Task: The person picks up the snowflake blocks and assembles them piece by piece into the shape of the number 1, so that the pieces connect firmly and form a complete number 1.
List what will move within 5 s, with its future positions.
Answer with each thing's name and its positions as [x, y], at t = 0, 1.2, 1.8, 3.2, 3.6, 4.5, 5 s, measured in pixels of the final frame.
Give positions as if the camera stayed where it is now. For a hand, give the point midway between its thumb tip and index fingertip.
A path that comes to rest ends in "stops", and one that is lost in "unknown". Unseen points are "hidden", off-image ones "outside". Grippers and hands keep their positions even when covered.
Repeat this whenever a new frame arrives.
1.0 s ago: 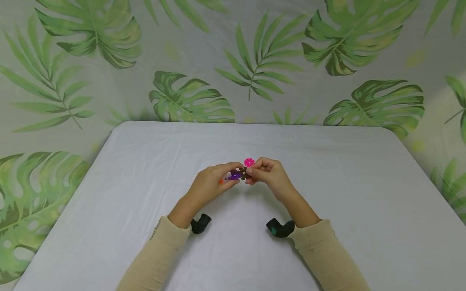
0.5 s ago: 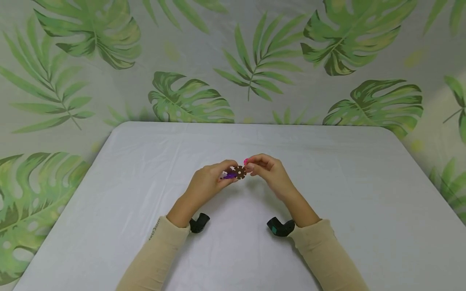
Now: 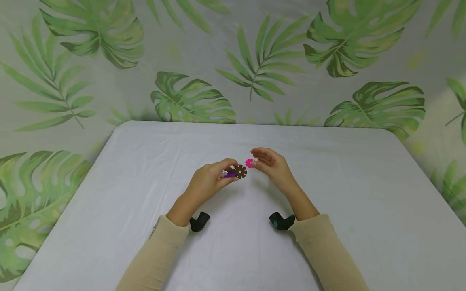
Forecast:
pink snowflake block: [250, 163] [251, 164] [252, 161] [251, 167] [253, 168] [254, 170] [254, 172]
right hand: [255, 157] [254, 162] [254, 160] [256, 166] [257, 168] [258, 169] [258, 173]

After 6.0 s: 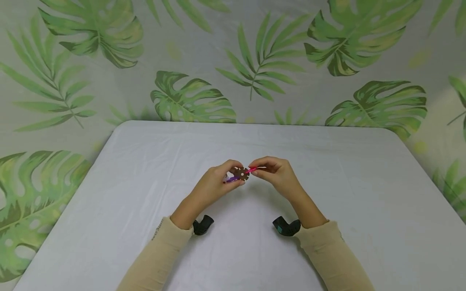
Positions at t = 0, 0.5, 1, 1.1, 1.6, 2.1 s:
pink snowflake block: [252, 170] [261, 165] [263, 162] [263, 161] [261, 161] hidden
multicolored chain of snowflake blocks: [234, 178] [243, 185] [251, 192] [252, 192] [258, 194] hidden
left hand: [247, 176] [251, 174] [254, 175] [255, 175] [258, 185] unknown
right hand: [255, 170] [263, 164] [265, 160] stops

